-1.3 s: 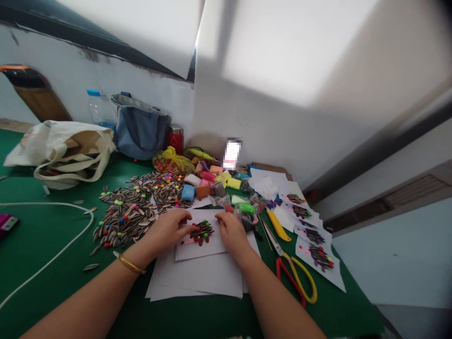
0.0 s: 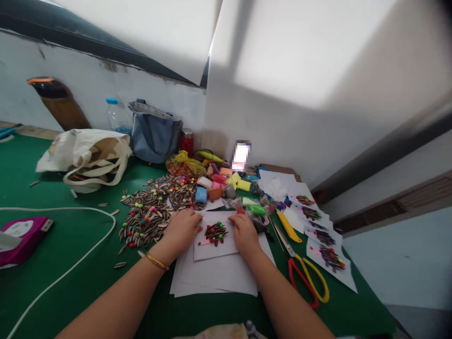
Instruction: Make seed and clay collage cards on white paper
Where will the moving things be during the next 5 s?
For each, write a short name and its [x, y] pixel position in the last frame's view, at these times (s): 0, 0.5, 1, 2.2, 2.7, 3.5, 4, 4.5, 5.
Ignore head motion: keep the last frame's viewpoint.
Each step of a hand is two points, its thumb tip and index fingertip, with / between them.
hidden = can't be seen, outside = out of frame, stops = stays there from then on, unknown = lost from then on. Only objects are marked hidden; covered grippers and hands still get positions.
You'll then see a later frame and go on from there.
pink plastic clay tool: hidden [254, 227] [249, 224] [227, 276] [232, 258] [227, 268] [226, 270] stops
left hand: [200, 227]/[201, 221] [198, 228]/[200, 227] [197, 250]/[196, 248] [210, 267]/[214, 271] [208, 263]/[208, 266] stops
right hand: [237, 226]/[228, 219] [255, 233]/[251, 230] [257, 233]/[255, 235] [221, 283]/[215, 275] [231, 258]/[224, 253] [227, 262]/[223, 267] [229, 268]/[225, 269] stops

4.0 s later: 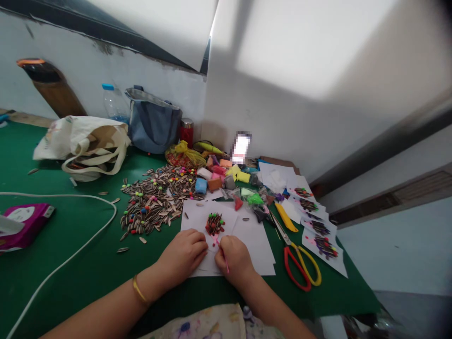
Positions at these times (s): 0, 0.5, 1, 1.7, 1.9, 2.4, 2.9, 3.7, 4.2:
pink plastic clay tool: [224, 256] [224, 256] [224, 258] [226, 257] [225, 256] [225, 254] [239, 251] [251, 241] [251, 243]
left hand: [207, 250]/[207, 253] [207, 250]/[207, 253] [207, 250]/[207, 253] [208, 251]/[207, 252] [207, 251]/[208, 252] [207, 251]/[207, 253] [207, 251]/[209, 252] [205, 249]/[208, 249] [203, 246]/[203, 240]
right hand: [227, 255]/[223, 255] [226, 251]/[223, 254] [225, 254]/[222, 255] [226, 252]/[223, 254] [225, 251]/[223, 254] [225, 249]/[222, 251] [237, 241]/[233, 239] [256, 235]/[250, 231] [258, 234]/[251, 230]

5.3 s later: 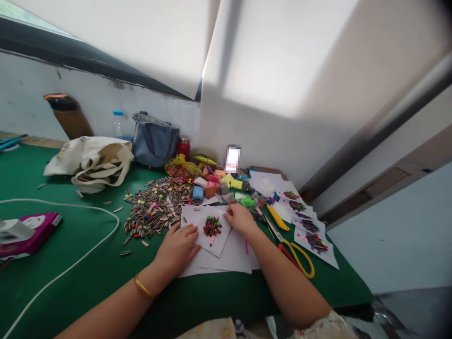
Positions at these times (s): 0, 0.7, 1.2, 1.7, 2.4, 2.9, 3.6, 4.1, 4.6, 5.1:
white card with seed and clay collage: [212, 229] [215, 216] [217, 207] [213, 219] [261, 185] [287, 187] [283, 187] stops
small blank white card: hidden hidden hidden [194, 201] [217, 226] [216, 222] [209, 210] [208, 214] [213, 228] [222, 231]
left hand: [198, 244]/[201, 236] [198, 218]/[197, 210] [203, 220]/[202, 205] [188, 208]/[188, 212] [201, 223]/[201, 228] [201, 221]/[200, 226] [198, 211]/[198, 212] [199, 213]/[198, 211] [202, 225]/[205, 220] [212, 276]/[225, 249]
right hand: [225, 214]/[227, 215] [233, 213]/[232, 217] [233, 208]/[233, 212] [231, 213]/[232, 216] [273, 196]/[277, 199] [292, 187]/[293, 188] [236, 201]/[233, 200] [221, 213]/[218, 213] [225, 229]/[230, 232] [253, 217]/[257, 214]

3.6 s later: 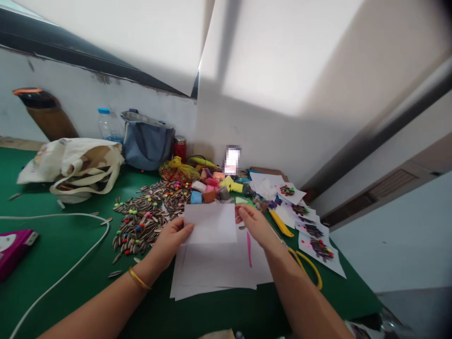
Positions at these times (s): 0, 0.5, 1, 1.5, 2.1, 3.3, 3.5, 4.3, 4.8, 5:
small blank white card: [210, 224] [209, 229] [215, 244] [225, 247] [225, 247] [225, 247] [227, 248] [220, 244] [213, 246] [213, 246]
black pen: hidden hidden hidden hidden hidden [253, 227] [246, 226] [237, 228] [230, 241] [230, 244]
left hand: [197, 224]/[197, 223] [198, 225]/[197, 222] [201, 238]/[205, 232] [214, 297]/[227, 265] [215, 295]/[228, 263] [215, 287]/[229, 258] [220, 284]/[230, 254] [201, 262]/[205, 237] stops
right hand: [239, 210]/[235, 208] [223, 224]/[218, 222] [227, 241]/[232, 244] [255, 225]/[260, 221] [262, 221]/[264, 221] [251, 228]/[253, 231] [246, 227]/[245, 224] [252, 213]/[249, 217] [225, 241]/[219, 237] [220, 246]/[216, 246]

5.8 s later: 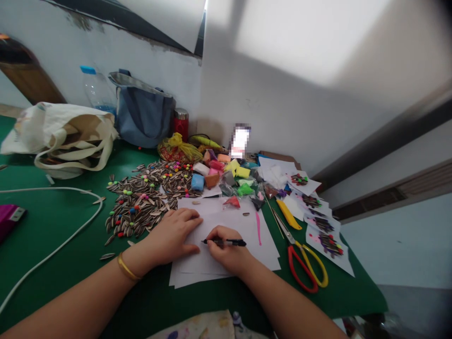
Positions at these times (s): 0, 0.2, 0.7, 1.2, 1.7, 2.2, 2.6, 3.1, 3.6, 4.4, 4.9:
right hand: [210, 242]/[207, 242] [209, 242]/[207, 242] [209, 242]/[207, 243] [212, 240]/[209, 242] [214, 237]/[210, 238] [211, 242]/[208, 243] [210, 244]/[206, 244] [213, 242]/[210, 244] [220, 238]/[217, 240] [214, 235]/[210, 235] [214, 235]/[210, 235]

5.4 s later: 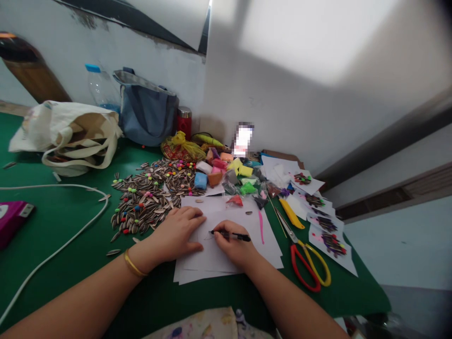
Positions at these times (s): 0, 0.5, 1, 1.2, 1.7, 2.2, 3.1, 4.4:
black pen: [230, 234] [231, 235] [231, 233] [232, 233] [233, 233] [234, 234] [231, 234] [242, 229]
right hand: [217, 233]/[213, 233] [217, 233]/[213, 232] [220, 231]/[216, 231] [220, 231]/[217, 231] [221, 231]/[218, 232] [222, 234]/[219, 236] [217, 233]/[213, 232] [231, 227]/[228, 228]

